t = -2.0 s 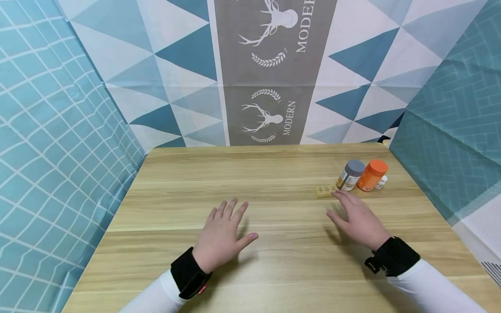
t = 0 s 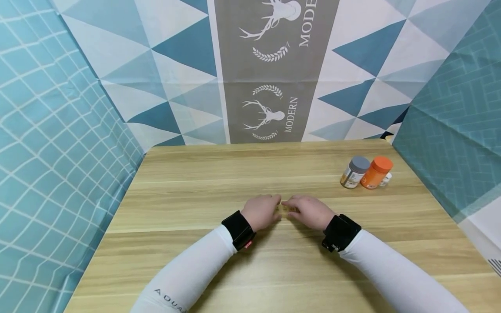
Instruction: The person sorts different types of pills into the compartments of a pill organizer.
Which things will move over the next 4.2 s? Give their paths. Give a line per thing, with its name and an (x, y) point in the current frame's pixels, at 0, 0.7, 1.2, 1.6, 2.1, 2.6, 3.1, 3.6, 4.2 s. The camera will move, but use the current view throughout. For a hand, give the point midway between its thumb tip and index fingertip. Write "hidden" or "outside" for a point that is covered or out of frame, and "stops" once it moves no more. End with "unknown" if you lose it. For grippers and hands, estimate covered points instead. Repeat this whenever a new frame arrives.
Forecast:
gray pill bottle with white label: (353, 176) (353, 176) (353, 176) (353, 176) (353, 176) (352, 177) (351, 177) (299, 194) (284, 198)
gray bottle cap with orange inside: (360, 163) (360, 163) (360, 163) (360, 163) (360, 163) (358, 164) (356, 165) (308, 180) (289, 187)
left hand: (275, 213) (275, 199) (271, 205) (273, 202) (263, 213) (260, 221) (264, 219) (286, 198) (285, 196)
right hand: (280, 211) (280, 211) (281, 211) (281, 211) (312, 187) (353, 162) (349, 165) (296, 180) (277, 188)

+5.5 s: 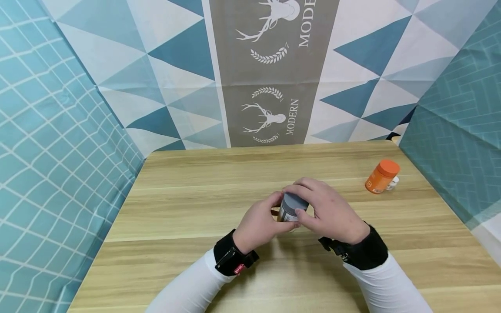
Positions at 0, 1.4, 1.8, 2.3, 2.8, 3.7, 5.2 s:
gray pill bottle with white label: (289, 213) (287, 213) (287, 212) (286, 212) (286, 211) (278, 201) (268, 205)
gray bottle cap with orange inside: (295, 202) (291, 201) (292, 200) (291, 199) (297, 198) (311, 198) (316, 201)
left hand: (293, 214) (285, 215) (286, 214) (285, 214) (288, 216) (278, 203) (265, 205)
right hand: (285, 201) (277, 203) (279, 201) (278, 200) (286, 197) (311, 204) (284, 217)

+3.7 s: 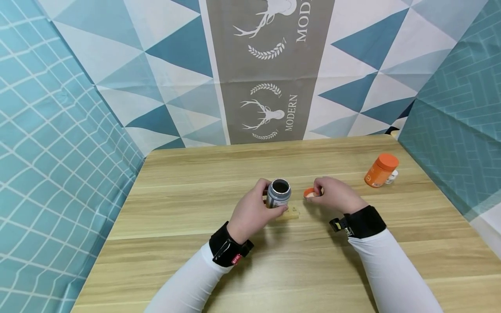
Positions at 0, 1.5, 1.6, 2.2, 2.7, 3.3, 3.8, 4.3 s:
gray pill bottle with white label: (278, 197) (267, 201) (268, 202) (268, 209) (270, 210) (276, 209) (279, 209) (281, 208)
left hand: (277, 198) (265, 201) (265, 203) (265, 210) (266, 211) (269, 209) stops
right hand: (311, 200) (284, 212) (284, 213) (284, 214) (284, 214) stops

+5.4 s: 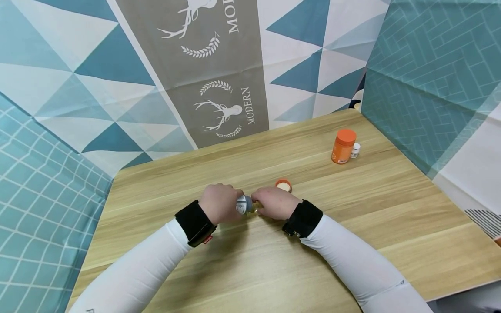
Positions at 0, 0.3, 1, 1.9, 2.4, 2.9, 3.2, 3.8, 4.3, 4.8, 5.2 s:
gray pill bottle with white label: (243, 205) (240, 206) (234, 203) (252, 214) (251, 214) (250, 214) (249, 214) (246, 219) stops
gray bottle cap with orange inside: (283, 186) (283, 186) (283, 186) (279, 186) (277, 188) (257, 187) (252, 198) (250, 205) stops
left hand: (232, 210) (232, 211) (230, 205) (250, 216) stops
right hand: (252, 211) (251, 210) (247, 207) (268, 192) (265, 192) (240, 195) (245, 206) (244, 216) (235, 207) (240, 209) (234, 207)

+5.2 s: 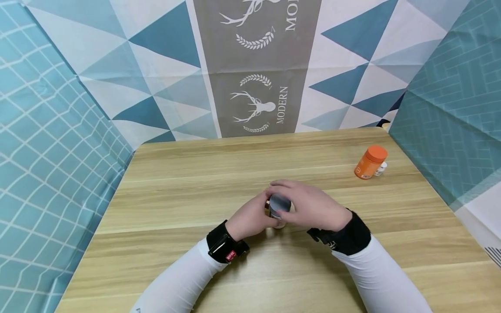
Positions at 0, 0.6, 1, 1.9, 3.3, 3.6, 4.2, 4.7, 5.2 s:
gray pill bottle with white label: (277, 216) (277, 217) (276, 216) (277, 216) (285, 217) (328, 195) (346, 173) stops
gray bottle cap with orange inside: (279, 204) (278, 202) (279, 206) (279, 204) (291, 204) (336, 182) (352, 160) stops
left hand: (280, 211) (278, 215) (278, 212) (277, 213) (276, 205) (265, 194) (263, 195) stops
right hand: (268, 201) (270, 205) (270, 207) (271, 208) (282, 206) (326, 186) (346, 161) (345, 157) (274, 196)

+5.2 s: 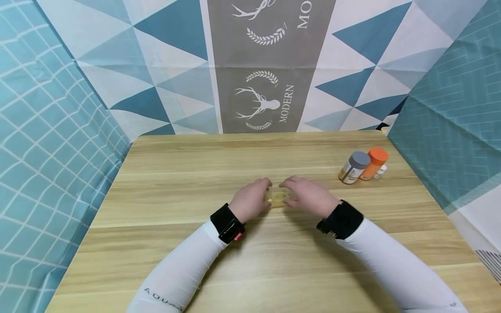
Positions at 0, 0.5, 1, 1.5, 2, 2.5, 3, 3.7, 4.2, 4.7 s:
left hand: (267, 197) (266, 204) (267, 205) (265, 206) (264, 206) (264, 207) (263, 207) (269, 208) (267, 187) (261, 182)
right hand: (280, 194) (274, 202) (273, 202) (274, 205) (272, 204) (271, 192) (270, 192) (302, 176) (385, 152) (373, 158)

